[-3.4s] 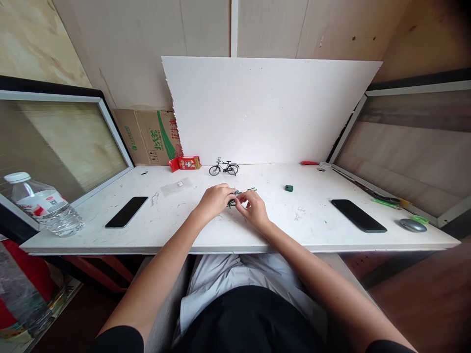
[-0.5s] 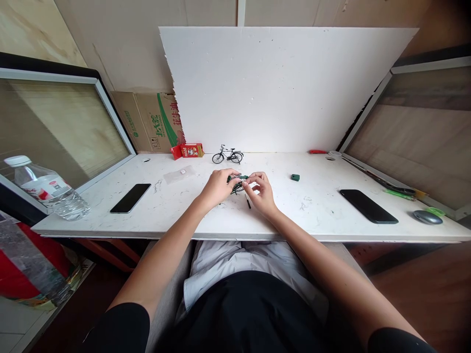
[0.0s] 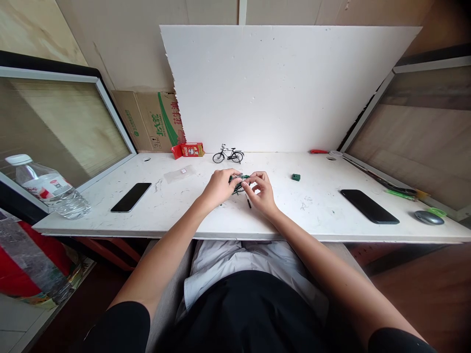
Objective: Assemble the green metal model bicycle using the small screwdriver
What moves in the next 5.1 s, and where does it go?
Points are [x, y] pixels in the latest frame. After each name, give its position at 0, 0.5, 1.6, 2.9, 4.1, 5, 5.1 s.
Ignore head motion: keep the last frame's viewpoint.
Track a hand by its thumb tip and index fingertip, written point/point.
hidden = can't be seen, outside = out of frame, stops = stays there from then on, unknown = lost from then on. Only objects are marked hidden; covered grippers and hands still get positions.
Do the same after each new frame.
green model bicycle: [238, 183] [239, 184] [240, 181] [242, 180] [250, 180] stops
right hand: [243, 184]/[243, 183] [242, 184]/[243, 184] [244, 183]/[243, 183] [246, 182]/[249, 176] [245, 187]/[233, 185] [246, 181]/[249, 188] [245, 183]/[248, 187]

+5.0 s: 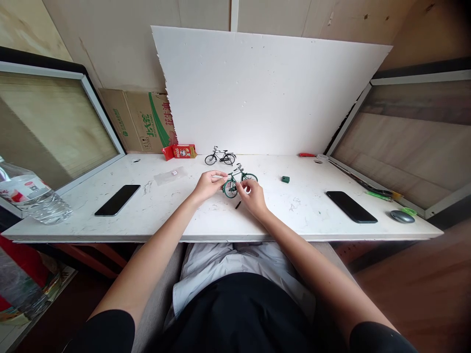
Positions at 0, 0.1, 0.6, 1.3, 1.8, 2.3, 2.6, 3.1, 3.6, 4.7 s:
left hand: [231, 178]/[227, 176] [233, 180]/[229, 179] [233, 185]/[233, 183] [236, 188]/[236, 185] [234, 191]/[235, 183] [232, 190]/[236, 183] [232, 190]/[236, 183] [233, 191]/[237, 184] [233, 190]/[237, 185] [226, 174]/[225, 174]
right hand: [237, 183]/[240, 189] [236, 184]/[239, 189] [238, 188]/[244, 185] [239, 190]/[245, 184] [235, 188]/[239, 184] [235, 188]/[239, 185] [234, 188]/[239, 187] [234, 188]/[242, 189] [234, 189]/[240, 190] [232, 192]/[227, 180]

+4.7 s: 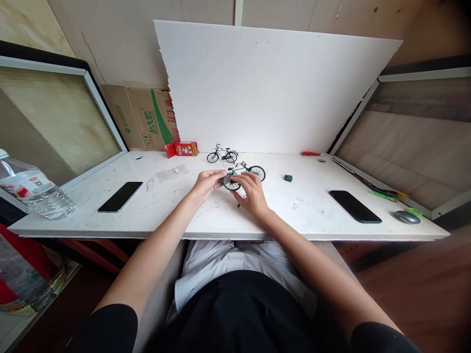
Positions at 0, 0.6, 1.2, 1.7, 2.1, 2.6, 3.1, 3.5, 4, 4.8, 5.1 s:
green model bicycle: [242, 176] [242, 181] [237, 182] [240, 182] [240, 183] [240, 183] [239, 184] [232, 183] [201, 166] [204, 172] [204, 172]
left hand: [228, 172]/[227, 172] [230, 175]/[227, 175] [231, 173]/[231, 175] [238, 180]/[235, 173] [239, 182]/[239, 176] [243, 185]/[245, 177] [243, 185]/[246, 178] [236, 178]/[236, 176] [203, 157]/[200, 158] [203, 159]/[200, 163] [203, 159]/[201, 162]
right hand: [235, 190]/[230, 178] [238, 188]/[232, 182] [241, 183]/[237, 179] [246, 178]/[243, 176] [249, 178]/[245, 177] [248, 179]/[243, 178] [248, 179]/[244, 179] [248, 177]/[248, 175] [236, 184]/[232, 183] [225, 180]/[226, 183] [228, 180]/[227, 181]

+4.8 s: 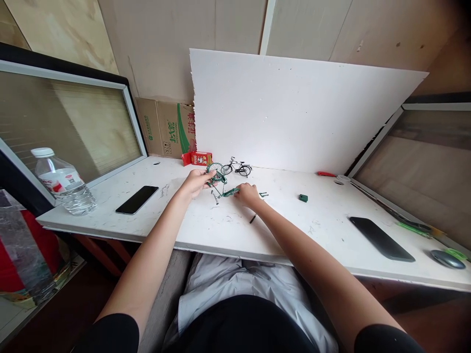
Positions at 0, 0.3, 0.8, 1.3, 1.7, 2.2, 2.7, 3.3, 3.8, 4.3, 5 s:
green model bicycle: [219, 184] [220, 184] [238, 189] [249, 195] [248, 197] [248, 198] [250, 198] [254, 199] stops
left hand: [221, 171]/[217, 175] [221, 172]/[217, 174] [242, 177]/[237, 180] [257, 187]/[249, 193] [257, 189]/[249, 195] [256, 190]/[250, 194] [257, 191]/[252, 193] [259, 190]/[256, 192] [258, 191]/[256, 192] [259, 192]/[257, 192] [260, 196]/[257, 197]
right hand: [237, 193]/[238, 196] [241, 194]/[239, 195] [262, 180]/[260, 185] [257, 186]/[254, 190] [256, 186]/[254, 190] [255, 188]/[253, 191] [257, 187]/[255, 190] [260, 189]/[258, 192] [259, 188]/[258, 191] [260, 191]/[259, 192] [263, 190]/[260, 194]

